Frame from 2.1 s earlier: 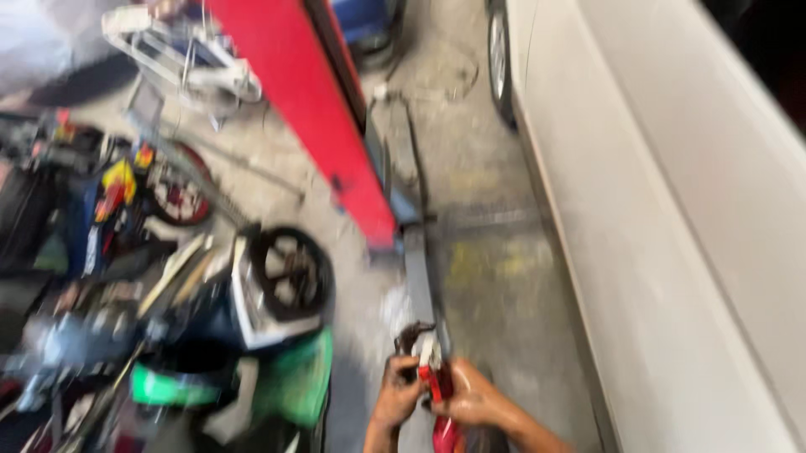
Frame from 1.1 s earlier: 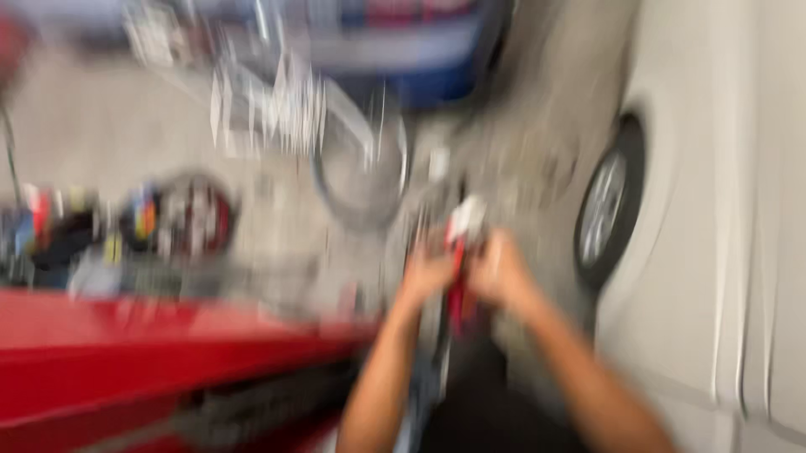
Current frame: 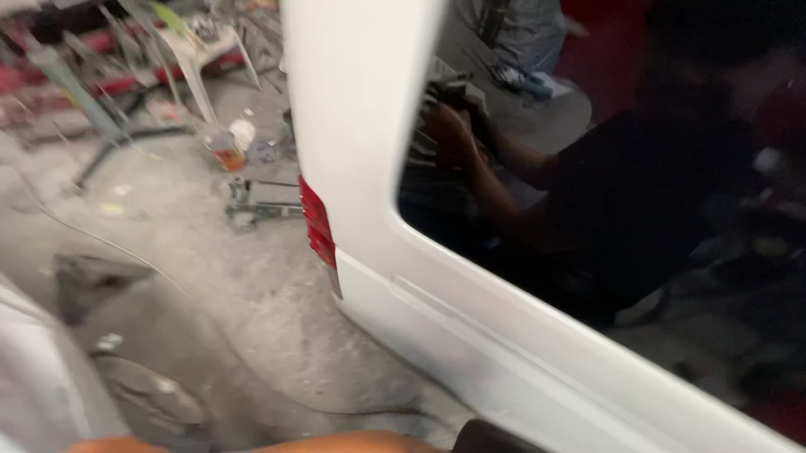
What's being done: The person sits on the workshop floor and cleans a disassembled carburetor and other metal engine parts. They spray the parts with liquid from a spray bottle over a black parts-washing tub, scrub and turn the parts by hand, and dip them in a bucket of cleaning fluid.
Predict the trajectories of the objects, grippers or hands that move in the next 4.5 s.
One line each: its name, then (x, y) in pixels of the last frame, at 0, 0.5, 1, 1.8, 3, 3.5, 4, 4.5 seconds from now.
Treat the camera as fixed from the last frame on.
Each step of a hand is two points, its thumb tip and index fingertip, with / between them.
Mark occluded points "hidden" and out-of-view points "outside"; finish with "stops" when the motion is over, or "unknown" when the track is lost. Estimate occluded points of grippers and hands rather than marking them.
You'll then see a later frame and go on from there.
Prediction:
red spray bottle with white trigger head: hidden (69, 271) (118, 127) (193, 71) (317, 117) (304, 105) (300, 119) (309, 129)
right hand: outside (28, 248)/(31, 233) (105, 116)/(112, 114) (193, 67)/(200, 63) (320, 114)/(326, 114) (307, 96)/(310, 92) (304, 104)/(308, 104) (315, 111)/(321, 113)

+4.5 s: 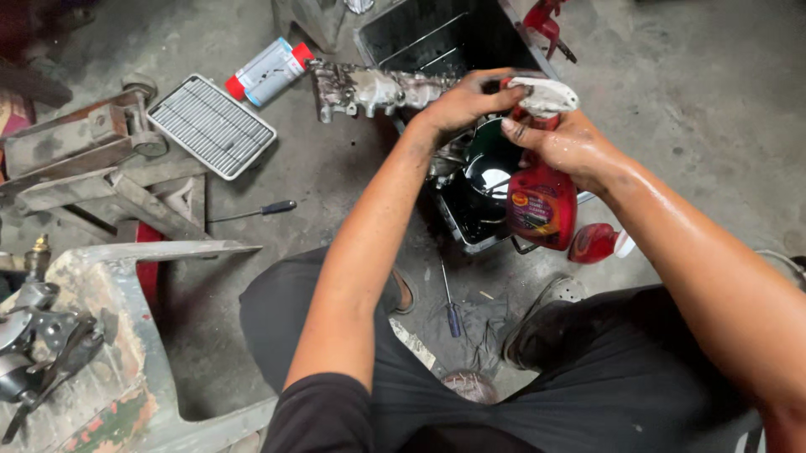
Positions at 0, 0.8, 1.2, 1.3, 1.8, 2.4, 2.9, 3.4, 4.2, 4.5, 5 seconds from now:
red spray bottle with white trigger head: (542, 179) (554, 176) (505, 136) (498, 128) (506, 124) (510, 119) (504, 126) (506, 125) (521, 118) stops
metal carburetor body: (447, 161) (456, 76) (430, 2) outside outside outside outside outside outside outside outside
left hand: (506, 107)/(520, 96) (471, 86)/(419, 48) (457, 26)/outside (458, 20)/outside (466, 7)/outside (466, 4)/outside (458, 8)/outside (463, 13)/outside (476, 30)/outside (476, 44)/outside (494, 34)/outside
right hand: (506, 123)/(508, 109) (510, 141)/(510, 120) (461, 91)/(478, 83) (456, 82)/(474, 75) (464, 72)/(485, 73) (469, 69)/(502, 71) (459, 70)/(485, 71) (465, 69)/(487, 72) (471, 69)/(494, 61) stops

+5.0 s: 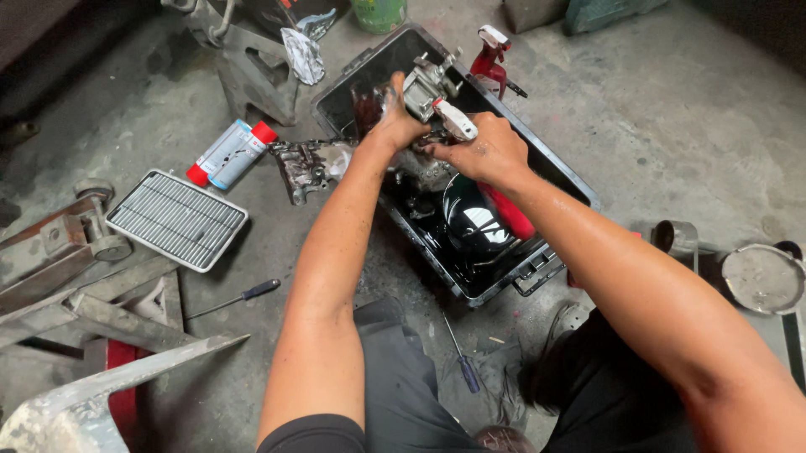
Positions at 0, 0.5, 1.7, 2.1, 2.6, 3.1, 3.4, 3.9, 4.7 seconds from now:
red spray bottle with white trigger head: (494, 190) (488, 194) (488, 182) (486, 186) (484, 190) (484, 195) (494, 191) (520, 188) (525, 196)
metal carburetor body: (426, 92) (406, 91) (413, 75) (428, 102) (423, 105) (428, 112) (423, 108) (416, 118) (426, 133)
left hand: (450, 119)/(403, 39) (422, 63)/(378, 90) (431, 96)/(378, 36) (431, 143)/(424, 71) (435, 143)/(433, 78) (450, 127)/(463, 93) (451, 126)/(467, 98) (411, 129)/(442, 94) (423, 138)/(450, 130)
right hand: (438, 153)/(457, 138) (434, 162)/(458, 147) (429, 141)/(447, 138) (432, 155)/(449, 143) (430, 168)/(448, 153) (428, 179)/(447, 163) (441, 164)/(459, 152) (469, 162)/(486, 152) (480, 170)/(485, 147)

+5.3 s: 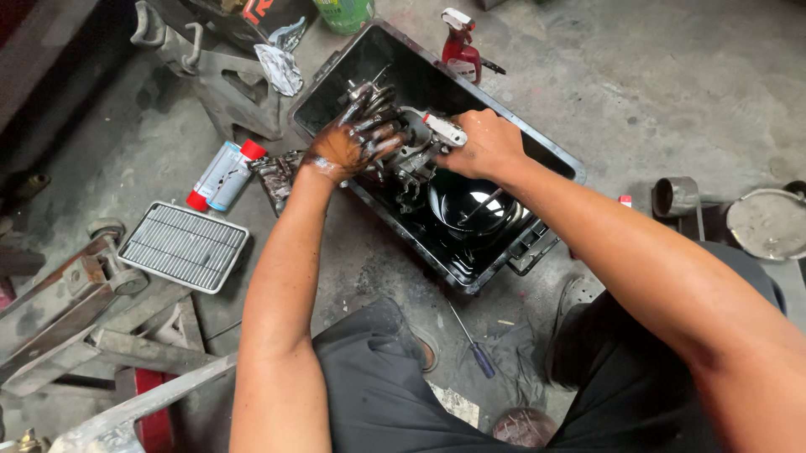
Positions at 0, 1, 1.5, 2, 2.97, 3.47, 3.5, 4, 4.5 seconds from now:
red spray bottle with white trigger head: (479, 164) (489, 181) (480, 193) (493, 184) (476, 178) (473, 182) (472, 184) (460, 184) (454, 175)
metal carburetor body: (395, 136) (377, 129) (381, 129) (383, 127) (366, 117) (369, 119) (369, 119) (370, 104) (359, 112)
left hand: (395, 144)/(418, 132) (360, 147)/(369, 129) (353, 152)/(373, 134) (366, 159)/(390, 114) (371, 144)/(360, 78) (368, 149)/(352, 88) (369, 150)/(351, 89) (379, 131)/(350, 75) (376, 102)/(336, 79)
right hand: (439, 160)/(452, 142) (421, 145)/(429, 127) (409, 169)/(413, 136) (426, 156)/(439, 142) (424, 159)/(432, 139) (416, 156)/(429, 134) (417, 158)/(430, 136) (403, 163)/(410, 142) (401, 143)/(407, 122)

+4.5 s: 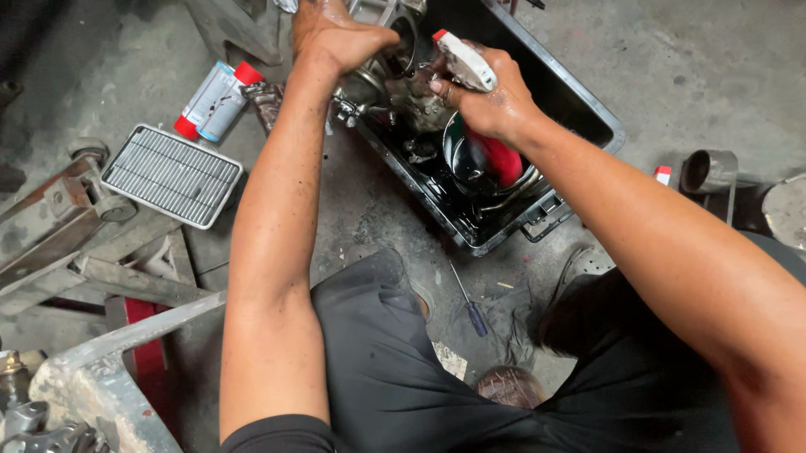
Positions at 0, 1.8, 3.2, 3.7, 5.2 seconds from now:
red spray bottle with white trigger head: (486, 132) (487, 146) (466, 147) (454, 145) (483, 134)
metal carburetor body: (382, 44) (378, 41) (381, 15) (374, 11) (386, 46)
left hand: (404, 34)/outside (391, 43)/outside (379, 27)/outside (352, 4)/outside (373, 16)/(363, 40)
right hand: (430, 89)/(439, 63) (423, 114)/(441, 92) (401, 97)/(422, 92) (383, 87)/(408, 73) (418, 87)/(433, 68)

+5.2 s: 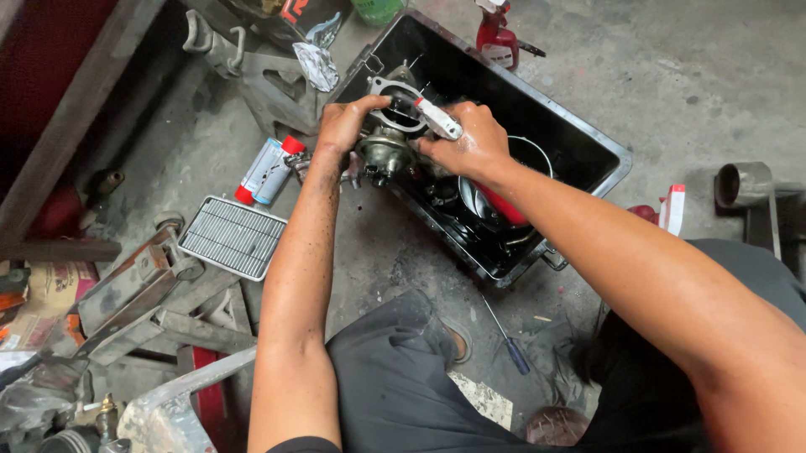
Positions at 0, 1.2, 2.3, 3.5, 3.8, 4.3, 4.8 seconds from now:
red spray bottle with white trigger head: (481, 182) (443, 219) (447, 248) (470, 240) (470, 246) (478, 259) (478, 256)
metal carburetor body: (393, 120) (353, 119) (389, 127) (373, 141) (374, 153) (395, 160) (396, 156)
left hand: (379, 99)/(375, 117) (371, 125)/(318, 93) (403, 137)/(351, 107) (368, 137)/(329, 110) (369, 144)/(341, 119) (400, 163)/(371, 126) (405, 161)/(374, 124)
right hand: (418, 150)/(432, 133) (410, 200)/(425, 197) (398, 200)/(422, 206) (418, 188)/(433, 198) (417, 198)/(433, 203) (421, 213)/(436, 215) (420, 216)/(443, 220)

